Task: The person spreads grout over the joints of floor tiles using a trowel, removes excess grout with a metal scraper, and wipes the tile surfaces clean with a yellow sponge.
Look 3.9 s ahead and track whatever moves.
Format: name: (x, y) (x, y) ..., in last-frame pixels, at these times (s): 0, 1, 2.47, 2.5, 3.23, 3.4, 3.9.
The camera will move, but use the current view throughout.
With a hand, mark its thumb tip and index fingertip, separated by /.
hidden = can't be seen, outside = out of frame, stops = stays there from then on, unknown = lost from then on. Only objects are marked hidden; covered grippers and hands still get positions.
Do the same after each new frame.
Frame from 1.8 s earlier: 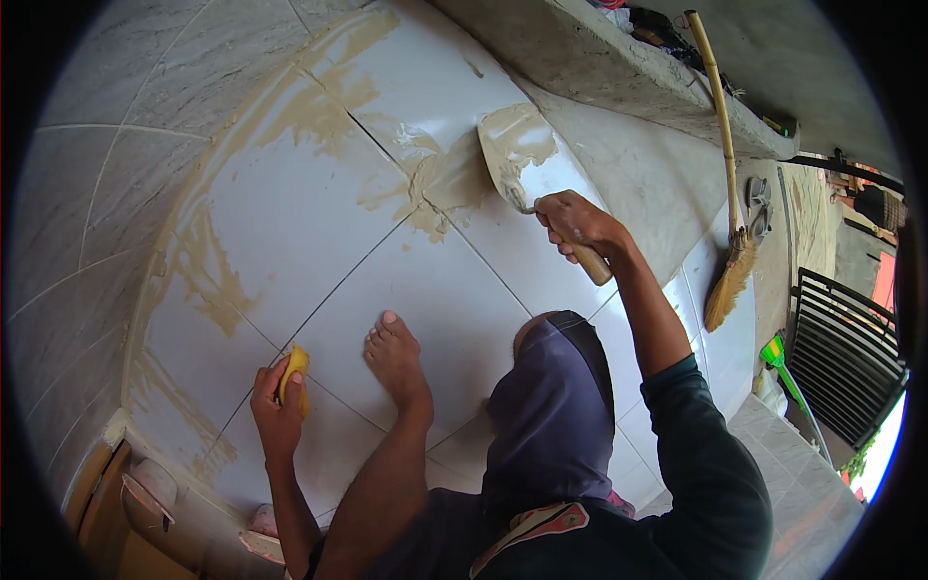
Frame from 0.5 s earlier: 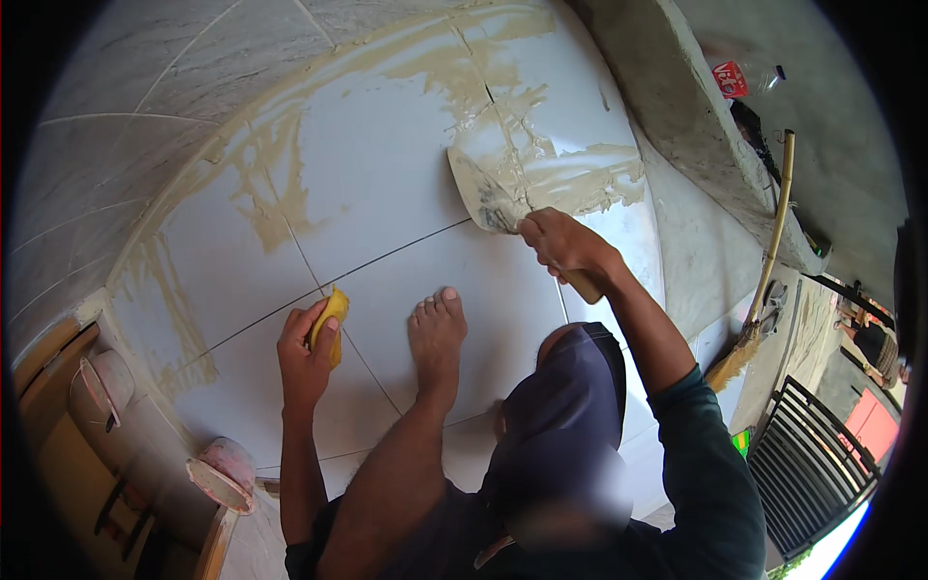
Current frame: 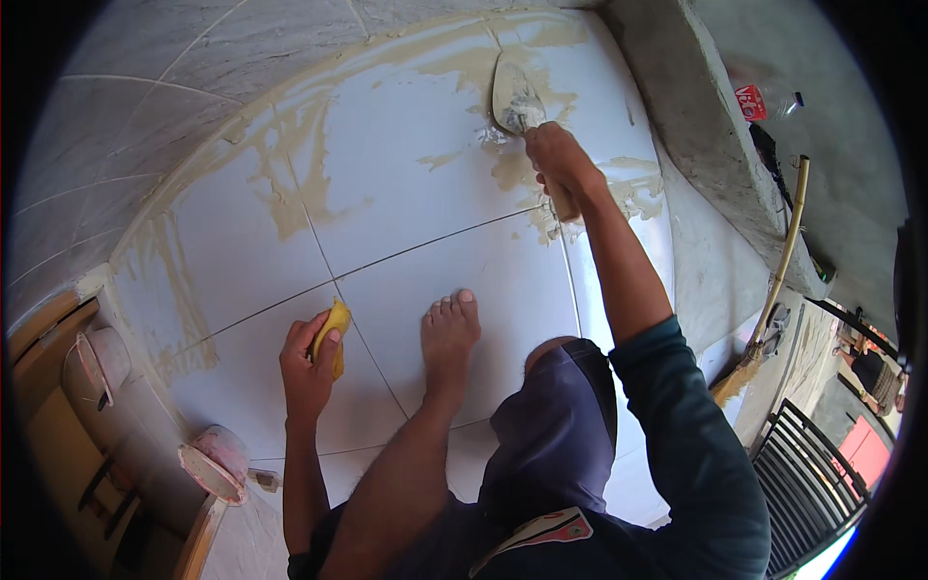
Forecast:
pointed trowel with wooden handle: (522, 113) (566, 49) (365, 75) (345, 84) (263, 148) (283, 132) (305, 164)
yellow sponge: (334, 333) (324, 347) (314, 285) (312, 292) (292, 360) (292, 367) (302, 375)
left hand: (335, 334)/(331, 316) (322, 349)/(317, 338) (315, 283)/(309, 266) (311, 289)/(305, 271) (287, 361)/(283, 349) (290, 366)/(286, 353) (299, 374)/(292, 362)
right hand: (525, 144)/(531, 162) (597, 67)/(599, 69) (351, 97)/(351, 105) (321, 108)/(321, 115) (269, 128)/(295, 127) (297, 113)/(325, 115) (330, 147)/(362, 153)

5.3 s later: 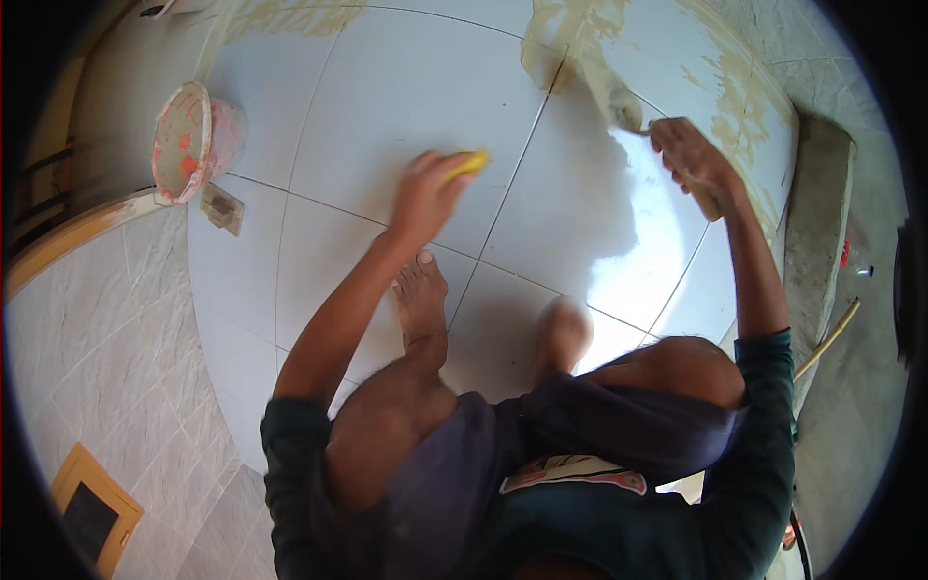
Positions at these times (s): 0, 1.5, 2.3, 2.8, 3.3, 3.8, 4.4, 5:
pointed trowel with wooden handle: (624, 107) (564, 85) (527, 118) outside outside outside outside outside
yellow sponge: (465, 165) (482, 200) (336, 153) (340, 155) (345, 157) (355, 148) (367, 138) (367, 130)
left hand: (466, 177)/(468, 155) (476, 211)/(486, 197) (320, 143)/(320, 131) (325, 149)/(327, 138) (331, 156)/(334, 148) (349, 149)/(348, 142) (361, 145)/(357, 134) (364, 137)/(358, 124)
right hand: (662, 132)/(664, 147) (576, 109)/(580, 127) (562, 135)/(571, 143) outside outside outside outside outside

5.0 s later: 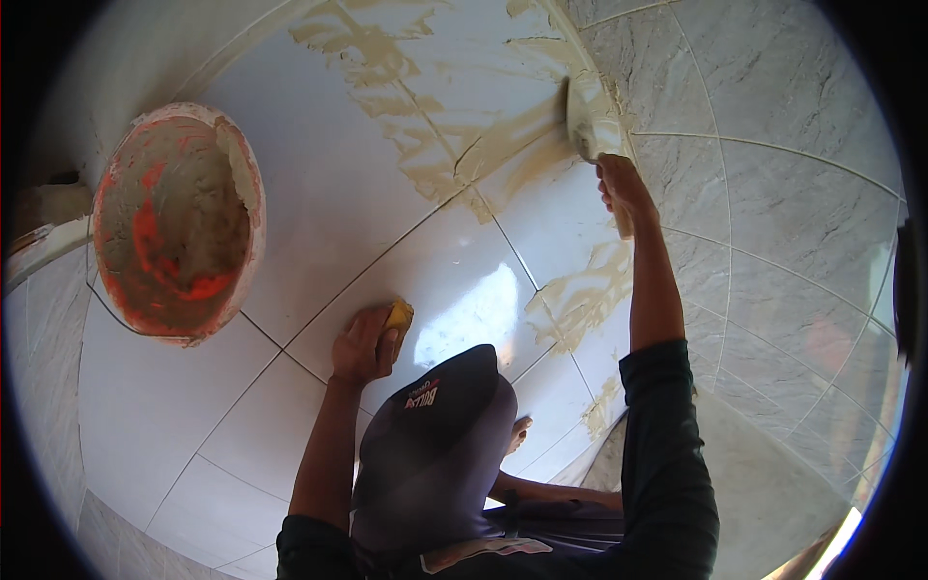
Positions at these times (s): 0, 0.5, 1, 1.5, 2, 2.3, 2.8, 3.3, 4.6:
pointed trowel with wooden handle: (590, 133) (592, 131) (511, 200) (584, 151) (486, 254) (430, 270) (460, 293) (402, 295) (393, 267)
yellow sponge: (397, 325) (400, 323) (394, 327) (400, 326) (341, 382) (256, 439) (253, 437) stops
left hand: (391, 330)/(388, 309) (394, 332)/(389, 310) (390, 332)/(386, 310) (390, 332)/(389, 314) (334, 373)/(332, 355) (248, 437)/(243, 419) (247, 434)/(242, 419) (251, 428)/(244, 414) (255, 425)/(250, 413)
right hand: (595, 164)/(595, 181) (591, 157)/(591, 173) (548, 232)/(543, 246) (577, 175)/(579, 194) (530, 282)/(528, 281) (469, 303)/(467, 299) (502, 311)/(504, 315) (440, 311)/(450, 311) (434, 309)/(436, 321)

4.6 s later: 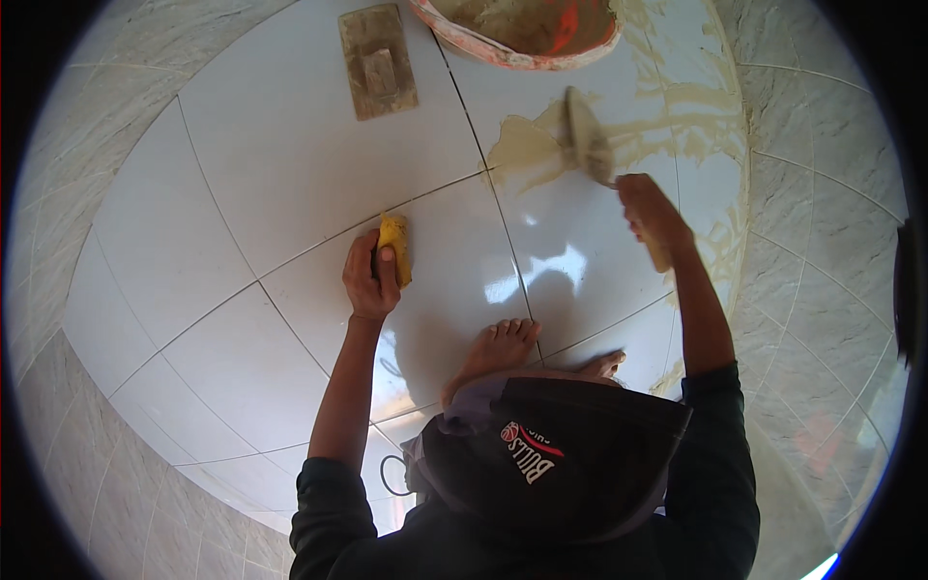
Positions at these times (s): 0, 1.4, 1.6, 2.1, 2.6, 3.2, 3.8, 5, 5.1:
pointed trowel with wooden handle: (594, 154) (602, 165) (644, 127) (659, 111) (720, 84) (688, 5) (747, 162) (709, 275) (678, 273)
rectangular grout float: (378, 62) (356, 54) (266, 130) (292, 152) stops
orange bucket of grout: (519, 23) (519, 23) (519, 23) outside (348, 25) stops
left hand: (386, 247)/(380, 235) (354, 93)/(334, 57) (282, 153)/(253, 128) (366, 26)/(361, 21) (363, 170)/(352, 154) (520, 16)/outside (527, 7)/outside (435, 159)/(441, 112) (445, 206)/(446, 158)
right hand: (615, 203)/(614, 213) (608, 218)/(603, 227) (651, 157)/(642, 170) (665, 146)/(657, 152) (722, 109)/(718, 106) (705, 28)/(706, 39) (762, 181)/(760, 183) (718, 301)/(707, 297) (693, 299)/(686, 290)

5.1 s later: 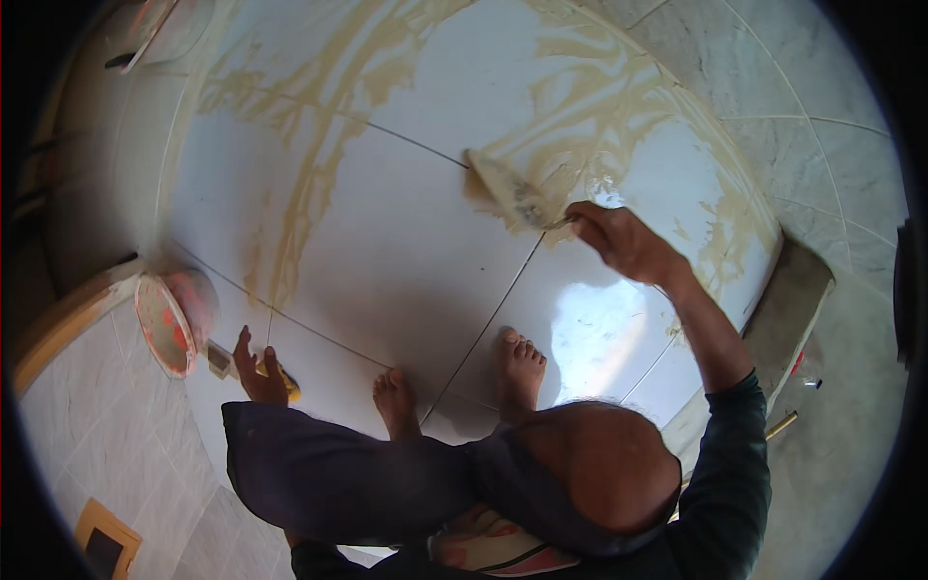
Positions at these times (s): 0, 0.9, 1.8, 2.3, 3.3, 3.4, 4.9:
pointed trowel with wooden handle: (526, 206) (443, 172) (470, 55) (392, 96) (737, 194) (726, 193) (719, 252)
left hand: (262, 352)/(241, 331) (296, 402)/(271, 395) (293, 389)/(262, 382) (392, 370)/(387, 368) (384, 357)/(379, 356) (379, 355)/(374, 355) (324, 341)/(323, 344)
right hand: (581, 217)/(575, 207) (469, 210)/(469, 188) (483, 100)/(485, 94) (434, 108)/(438, 114) (753, 220)/(743, 220) (753, 228)/(740, 226) (709, 290)/(709, 290)

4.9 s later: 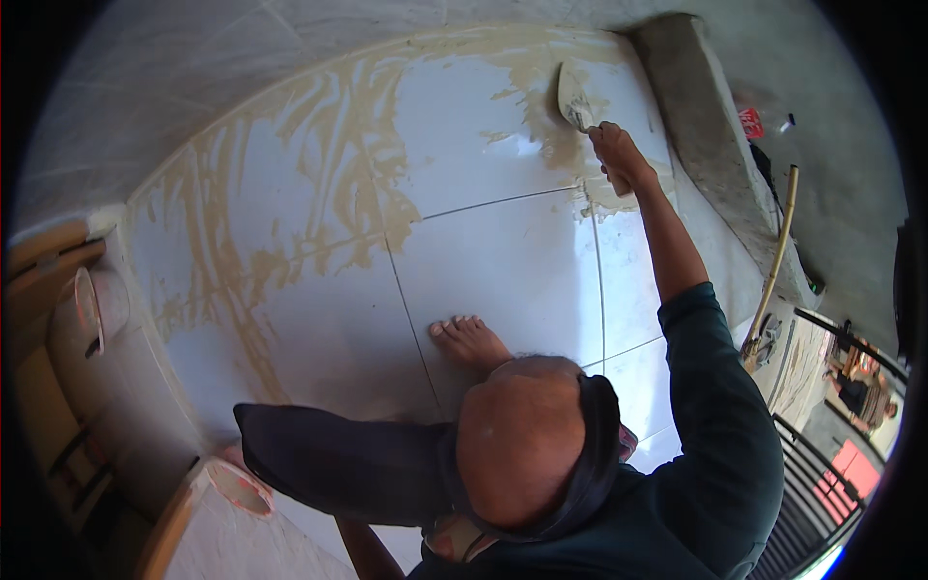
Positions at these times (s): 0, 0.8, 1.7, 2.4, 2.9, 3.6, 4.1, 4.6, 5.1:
pointed trowel with wooden handle: (577, 110) (427, 246) (272, 376) (254, 481) stops
metal scraper with black handle: (93, 347) (93, 347) (93, 347) (93, 347) (92, 322) (93, 284) (104, 209) (147, 161) (228, 102)
left hand: (338, 426)/(344, 428) (391, 432)/(406, 435) (325, 480)/(314, 491) (227, 369)/(215, 371) (229, 355)/(217, 357) (225, 354)/(212, 355) (224, 358)/(213, 359) (224, 359)/(214, 360) (217, 365)/(208, 366)
right hand: (593, 150)/(594, 149) (461, 240)/(468, 236) (288, 398)/(296, 379) (184, 438)/(176, 419) (102, 347)/(93, 340) (90, 297)/(83, 285) (99, 226)/(105, 209) (144, 156)/(146, 149) (239, 87)/(231, 92)

